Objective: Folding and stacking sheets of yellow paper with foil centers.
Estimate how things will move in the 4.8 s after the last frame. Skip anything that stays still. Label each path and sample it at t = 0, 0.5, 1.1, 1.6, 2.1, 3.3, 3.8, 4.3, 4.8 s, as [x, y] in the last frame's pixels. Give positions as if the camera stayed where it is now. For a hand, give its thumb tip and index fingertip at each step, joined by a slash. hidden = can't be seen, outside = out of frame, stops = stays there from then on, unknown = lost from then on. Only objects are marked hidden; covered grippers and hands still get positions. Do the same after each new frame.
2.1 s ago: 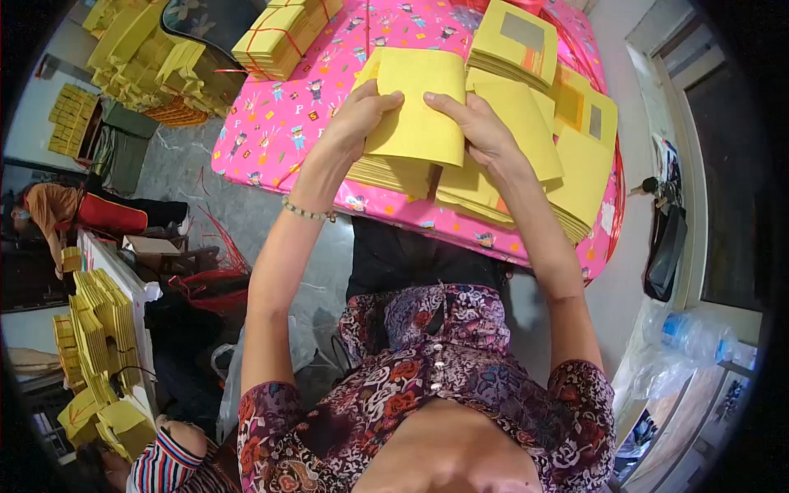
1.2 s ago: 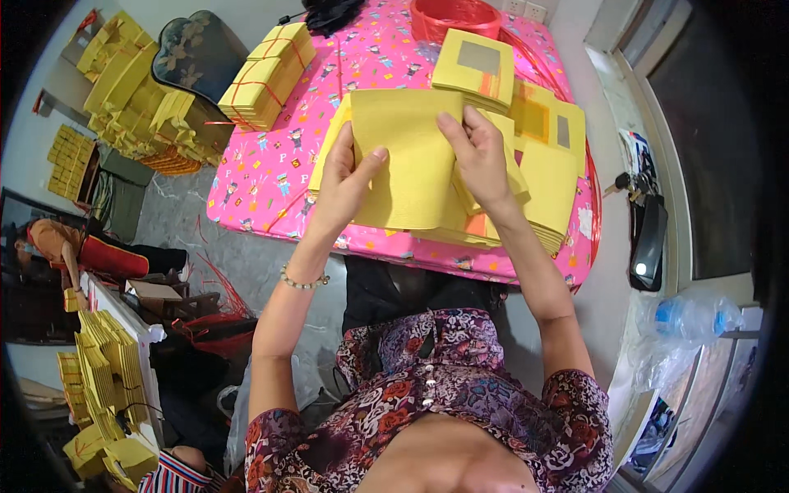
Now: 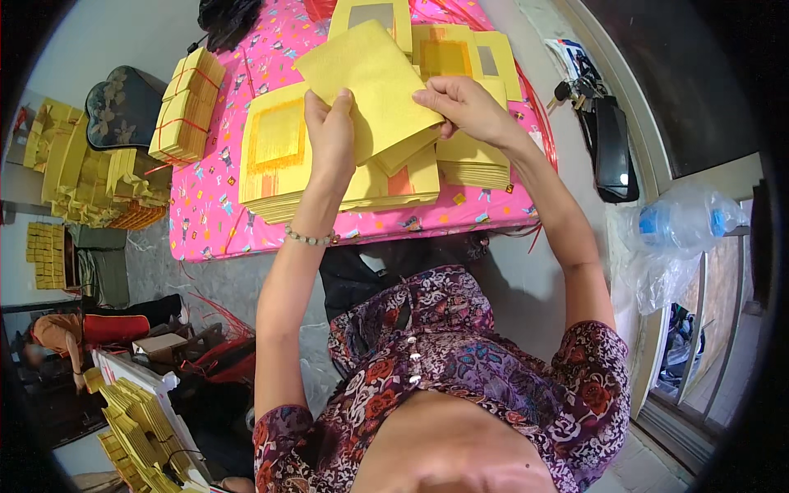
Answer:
yellow foil-centered paper sheets: [370, 89] [387, 103] [387, 113] [387, 116] [386, 116] [397, 107] stops
left hand: [347, 88]/[340, 79] [365, 95]/[360, 92] [369, 115]/[354, 110] [370, 116]/[348, 110] [376, 122]/[329, 99] [280, 201]/[266, 176] [274, 192]/[267, 179] [275, 192]/[267, 178] [284, 172]/[280, 149]
right hand: [416, 93]/[426, 113] [396, 48]/[399, 66] [402, 87]/[423, 93] [401, 90]/[422, 92] [402, 93]/[422, 91] [324, 184]/[324, 171] [319, 170]/[328, 165] [314, 168]/[330, 165] [303, 156]/[315, 150]

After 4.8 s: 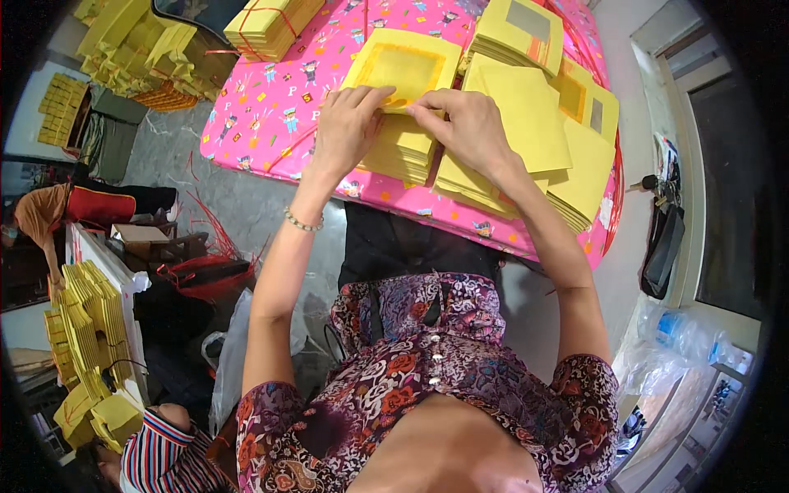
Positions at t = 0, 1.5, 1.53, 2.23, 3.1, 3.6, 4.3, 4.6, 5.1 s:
yellow foil-centered paper sheets: [402, 71] [425, 111] [427, 112] [453, 83] [497, 119] [506, 106] [509, 125] [500, 137] [494, 135]
left hand: [378, 116]/[388, 91] [405, 100]/[409, 81] [405, 99]/[406, 79] [433, 67]/[430, 62] [489, 117]/[483, 78] [497, 87]/[501, 80] [504, 117]/[498, 80] [495, 127]/[493, 91] [487, 121]/[491, 91]
right hand: [416, 112]/[425, 111] [427, 73]/[406, 71] [429, 74]/[407, 73] [478, 84]/[466, 76] [521, 136]/[520, 98] [527, 89]/[511, 88] [553, 99]/[538, 87] [551, 108]/[537, 95] [551, 90]/[543, 106]

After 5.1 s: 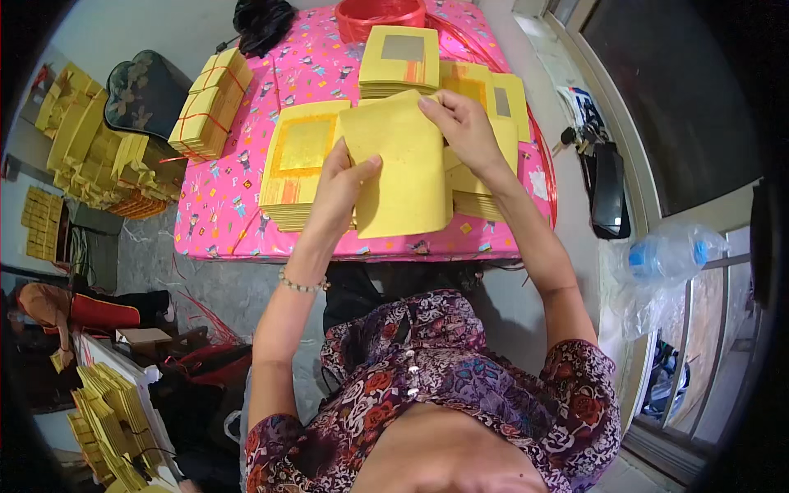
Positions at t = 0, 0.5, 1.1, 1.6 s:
yellow foil-centered paper sheets: [397, 164] [387, 133] [393, 116] [404, 139]
left hand: [375, 157]/[375, 130] [368, 127]/[370, 110] [371, 110]/[369, 97] [385, 131]/[367, 119]
right hand: [419, 105]/[422, 122] [411, 126]/[414, 137] [427, 134]/[430, 140] [435, 147]/[449, 147]

